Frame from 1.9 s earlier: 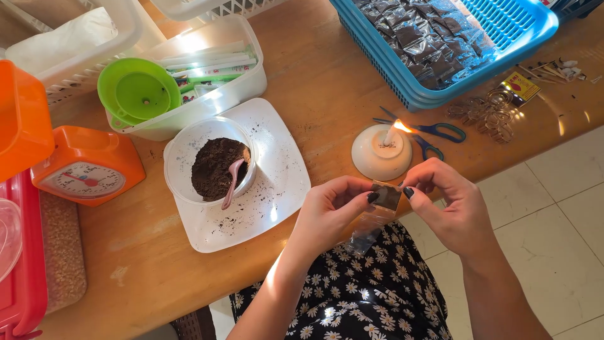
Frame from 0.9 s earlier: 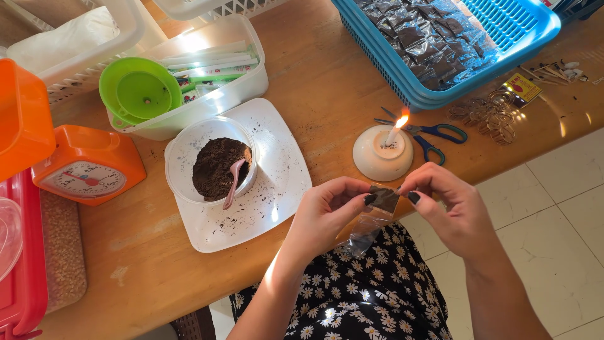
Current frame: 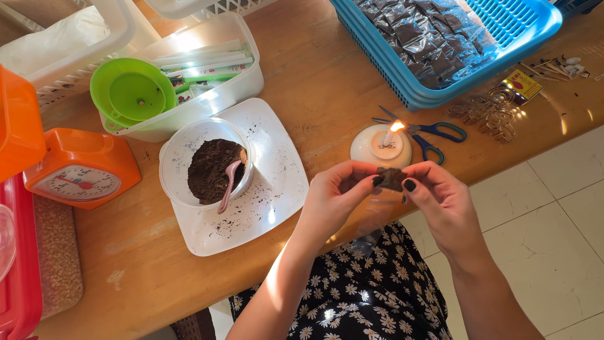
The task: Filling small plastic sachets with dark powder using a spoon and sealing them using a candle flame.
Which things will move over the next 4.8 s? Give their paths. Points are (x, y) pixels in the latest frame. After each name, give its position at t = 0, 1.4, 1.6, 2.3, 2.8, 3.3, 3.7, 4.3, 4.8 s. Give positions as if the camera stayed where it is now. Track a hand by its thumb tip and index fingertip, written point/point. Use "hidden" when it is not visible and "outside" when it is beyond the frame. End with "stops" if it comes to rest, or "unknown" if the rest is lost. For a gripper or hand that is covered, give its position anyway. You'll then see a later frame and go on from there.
clear plastic sachet strip with dark powder: (391, 180) (402, 152) (397, 148) (370, 151) (376, 150) (379, 146) (390, 143) (398, 143) (369, 146)
left hand: (378, 181)/(383, 171) (390, 146)/(395, 144) (382, 147)/(387, 143) (357, 152)/(361, 146) (362, 150)/(367, 144) (365, 147)/(370, 141) (375, 145)/(379, 140) (384, 144)/(389, 140) (355, 148)/(360, 141)
right hand: (408, 180)/(401, 183) (415, 150)/(409, 168) (409, 150)/(405, 167) (383, 154)/(381, 170) (390, 152)/(387, 167) (392, 149)/(389, 161) (402, 147)/(398, 159) (411, 147)/(405, 160) (381, 147)/(380, 162)

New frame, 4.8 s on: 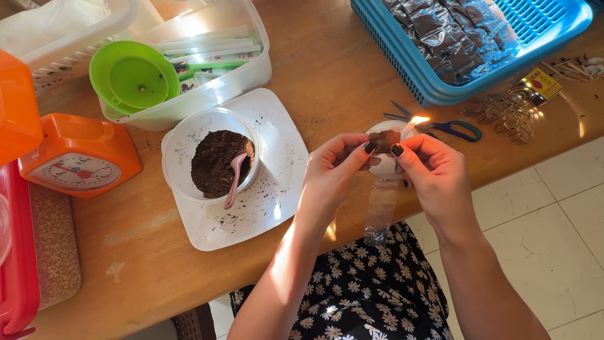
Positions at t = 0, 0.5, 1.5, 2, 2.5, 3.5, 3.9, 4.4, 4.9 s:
clear plastic sachet strip with dark powder: (383, 144) (388, 151) (376, 206) (381, 206) (394, 189) (415, 145) (405, 145) (414, 146) (376, 171)
left hand: (369, 146)/(373, 138) (376, 154)/(379, 144) (367, 214)/(367, 191) (372, 206)/(373, 197) (385, 193)/(386, 188) (403, 149)/(404, 150) (392, 147)/(392, 147) (401, 149)/(402, 149) (364, 180)/(364, 173)
right hand: (395, 145)/(393, 161) (401, 151)/(398, 167) (389, 192)/(384, 197) (395, 193)/(387, 190) (400, 174)/(397, 181) (431, 146)/(426, 161) (420, 144)/(416, 159) (432, 143)/(426, 157) (391, 170)/(390, 183)

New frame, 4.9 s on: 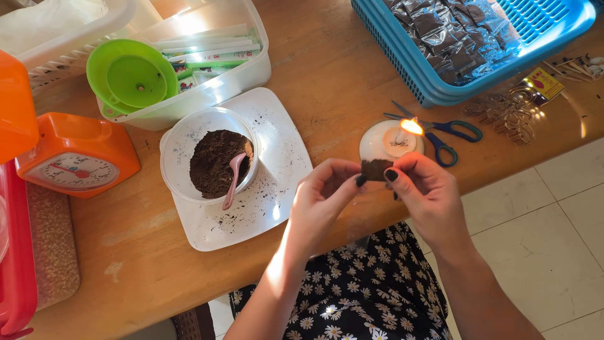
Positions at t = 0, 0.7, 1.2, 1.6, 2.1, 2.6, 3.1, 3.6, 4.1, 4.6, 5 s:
clear plastic sachet strip with dark powder: (376, 171) (365, 208) (368, 212) (367, 212) (366, 215) (361, 222) (362, 224) (366, 218) (377, 202) (395, 182) (408, 161)
left hand: (363, 180)/(363, 173) (359, 210)/(359, 197) (360, 207)/(359, 197) (361, 207)/(359, 203) (355, 213)/(358, 211) (354, 214)/(354, 217) (357, 217)/(357, 215) (357, 210)/(358, 208) (365, 200)/(362, 172) (383, 177)/(386, 172) (396, 156)/(399, 153)
right hand: (391, 170)/(389, 183) (371, 202)/(366, 195) (374, 201)/(369, 203) (371, 202)/(367, 201) (373, 207)/(369, 211) (372, 212)/(368, 219) (371, 219)/(363, 216) (379, 208)/(374, 214) (396, 188)/(395, 194) (420, 169)/(416, 162) (420, 165)/(417, 171)

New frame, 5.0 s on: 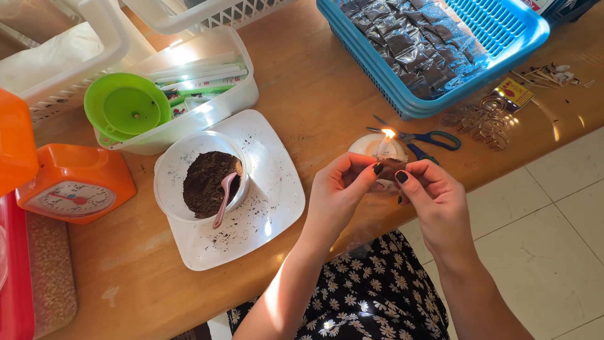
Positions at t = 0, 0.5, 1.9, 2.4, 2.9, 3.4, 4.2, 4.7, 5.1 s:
clear plastic sachet strip with dark powder: (390, 171) (403, 163) (363, 159) (371, 157) (388, 156) (406, 158) (375, 155) (357, 177) (340, 205)
left hand: (377, 167)/(380, 164) (395, 160)/(397, 158) (349, 157)/(353, 154) (359, 155)/(363, 152) (375, 156)/(377, 153) (396, 155)/(398, 152) (361, 154)/(364, 151) (345, 175)/(347, 166) (326, 207)/(325, 191)
right hand: (402, 173)/(400, 180) (415, 164)/(412, 174) (373, 159)/(372, 174) (383, 159)/(381, 169) (400, 158)/(396, 168) (419, 160)/(417, 167) (387, 157)/(386, 167) (366, 176)/(363, 177) (347, 209)/(349, 204)

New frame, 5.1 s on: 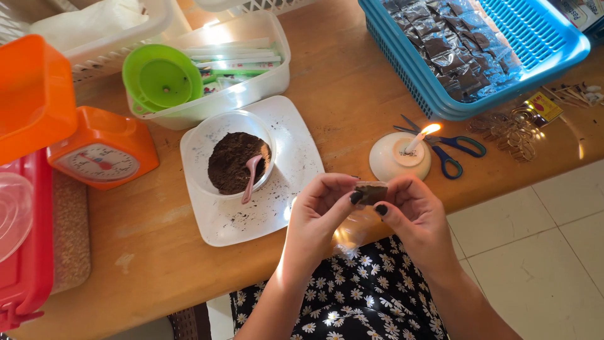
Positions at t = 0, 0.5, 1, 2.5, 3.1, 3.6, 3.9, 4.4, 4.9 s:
clear plastic sachet strip with dark powder: (371, 195) (354, 224) (340, 221) (202, 219) (217, 219) (218, 219) (220, 219) (225, 218) (227, 218)
small pink spoon: (251, 178) (251, 178) (251, 178) (263, 146) (272, 153) (269, 150) (274, 153) (283, 148) (282, 149)
left hand: (359, 195)/(358, 180) (326, 203)/(328, 198) (301, 195)/(308, 170) (177, 190)/(195, 177) (200, 187)/(215, 178) (201, 191)/(216, 182) (204, 194)/(218, 186) (210, 191)/(224, 182) (211, 191)/(225, 182)
right hand: (377, 200)/(379, 196) (374, 228)/(369, 230) (368, 233)/(367, 241) (269, 148)/(261, 144) (291, 146)/(274, 141) (284, 144)/(271, 144) (282, 143)/(272, 148) (307, 136)/(298, 138) (307, 139)/(299, 139)

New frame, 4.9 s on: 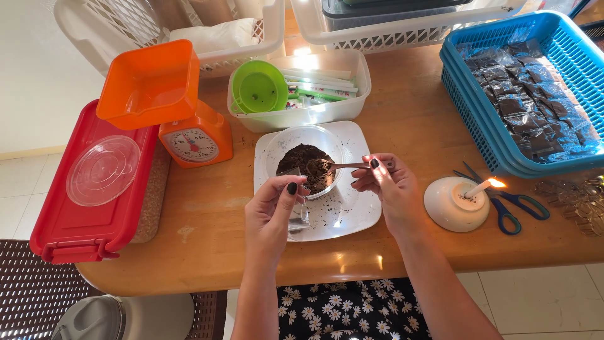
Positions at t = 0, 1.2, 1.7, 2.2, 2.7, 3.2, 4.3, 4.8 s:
clear plastic sachet strip with dark powder: (299, 211) (298, 211) (299, 211) (296, 211) (294, 210) (294, 210) (290, 200) (290, 199)
small pink spoon: (343, 166) (346, 168) (344, 168) (346, 165) (346, 164) (344, 164) (344, 123) (334, 126)
right hand: (373, 161)/(364, 161) (374, 161)/(365, 162) (375, 161)/(369, 163) (381, 157)/(373, 155) (377, 157)/(371, 157) (375, 157)/(369, 158) (384, 99)/(368, 106) (369, 94)/(354, 106)

